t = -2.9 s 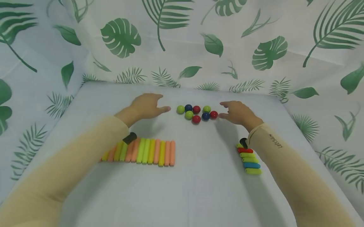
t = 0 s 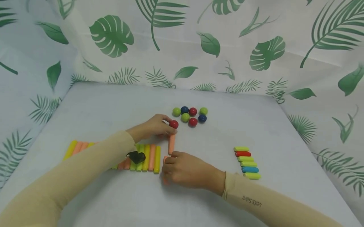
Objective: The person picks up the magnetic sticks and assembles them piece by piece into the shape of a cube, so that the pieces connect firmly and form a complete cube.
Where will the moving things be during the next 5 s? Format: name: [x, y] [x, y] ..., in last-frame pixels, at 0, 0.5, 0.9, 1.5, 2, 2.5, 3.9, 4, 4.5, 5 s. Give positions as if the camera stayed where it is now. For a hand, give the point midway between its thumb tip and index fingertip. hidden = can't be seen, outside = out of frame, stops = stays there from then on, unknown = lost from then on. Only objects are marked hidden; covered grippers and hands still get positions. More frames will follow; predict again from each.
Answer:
red magnetic ball: [174, 125] [175, 131] [177, 135] [176, 133] stops
long peach magnetic stick: [172, 142] [174, 149] [176, 154] [174, 151] [172, 151] [171, 148] [175, 147] stops
long peach magnetic stick: [166, 168] [195, 157] [193, 139] [190, 133] stops
dark blue magnetic ball: [202, 119] [202, 119] [202, 119] [208, 122] [212, 125] [204, 132] stops
long yellow magnetic stick: [157, 159] [157, 159] [157, 159] [157, 159] [157, 159] [157, 159] [192, 174] [195, 175] [208, 153] [208, 148]
left hand: [181, 128] [181, 133] [183, 139] [183, 136] [181, 135] [179, 132] [182, 133] stops
right hand: [174, 173] [198, 157] [198, 139] [203, 121] [217, 126] [209, 135] [200, 184] [200, 180] [214, 157] [213, 152]

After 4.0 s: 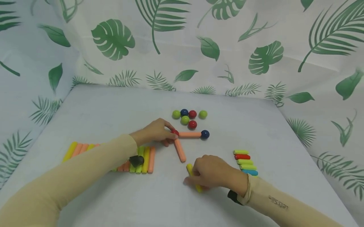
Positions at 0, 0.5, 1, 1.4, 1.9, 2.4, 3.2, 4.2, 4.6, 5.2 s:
long yellow magnetic stick: [194, 177] [208, 155] [207, 150] [207, 150] [203, 150] stops
red magnetic ball: [192, 125] [192, 125] [192, 125] [192, 125] [192, 125] [192, 125] [192, 125] [172, 165] stops
lime green magnetic ball: [185, 120] [185, 120] [185, 120] [185, 120] [185, 120] [185, 120] [185, 120] [185, 120] [185, 119] [191, 125]
right hand: [200, 183] [214, 159] [213, 154] [210, 151] [162, 175] [163, 166] [198, 125] [180, 162] [189, 119] [195, 127]

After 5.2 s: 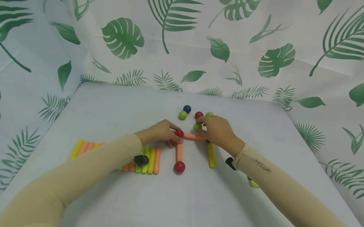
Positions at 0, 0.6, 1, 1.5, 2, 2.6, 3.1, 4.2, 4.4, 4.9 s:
lime green magnetic ball: [198, 127] [212, 171] [213, 172] [213, 172] [213, 172] [213, 172] hidden [214, 171] stops
long peach magnetic stick: [157, 161] [157, 161] [157, 161] [157, 161] [159, 160] [165, 190] [190, 182] [197, 169] stops
left hand: [186, 136] [187, 136] [187, 136] [187, 134] [189, 133] [188, 136] [189, 136] [190, 169] [190, 168] [194, 164]
right hand: [202, 129] [219, 173] [219, 159] [214, 153] [170, 178] [173, 204] [201, 184] [222, 175] stops

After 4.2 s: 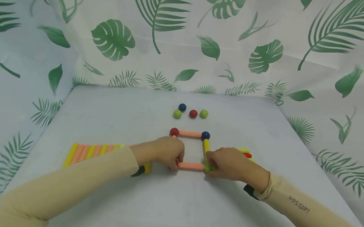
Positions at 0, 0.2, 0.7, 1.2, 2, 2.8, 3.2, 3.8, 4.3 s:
short lime magnetic stick: [244, 151] [244, 151] [244, 151] hidden hidden [237, 147] [224, 135] [182, 138] [179, 137]
left hand: [185, 167] [185, 166] [189, 161] [181, 131] stops
right hand: [216, 171] [216, 170] [218, 169] [220, 165] [234, 160] [245, 149] [232, 138] [192, 140] [184, 142]

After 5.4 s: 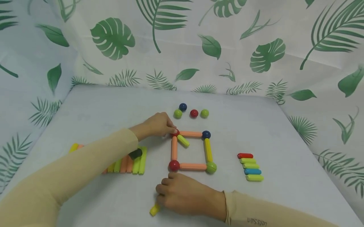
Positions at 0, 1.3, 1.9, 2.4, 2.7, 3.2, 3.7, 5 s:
long yellow magnetic stick: [158, 206] [203, 146] [201, 151] [195, 151] [197, 153] [194, 156] stops
left hand: [182, 132] [182, 131] [182, 131] [181, 131] [181, 131] [182, 131] [182, 133] [150, 147]
right hand: [170, 201] [204, 142] [204, 151] [199, 148] [199, 149] [214, 155] [220, 171] [226, 164]

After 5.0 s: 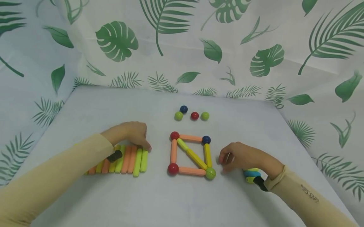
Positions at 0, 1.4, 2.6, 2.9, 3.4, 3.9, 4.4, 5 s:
long lime magnetic stick: [144, 160] [174, 156] [176, 161] [175, 161] [173, 159] stops
lime green magnetic ball: [205, 116] [204, 115] [181, 149] [179, 149] [177, 146] stops
long lime magnetic stick: [138, 162] [138, 162] [138, 162] [138, 162] [138, 162] [138, 162] [139, 172] [158, 214]
left hand: [152, 147] [180, 150] [185, 150] [186, 147] [184, 144] stops
right hand: [226, 165] [208, 114] [185, 152] [206, 164] [210, 170] [156, 194] [150, 191] [171, 206]

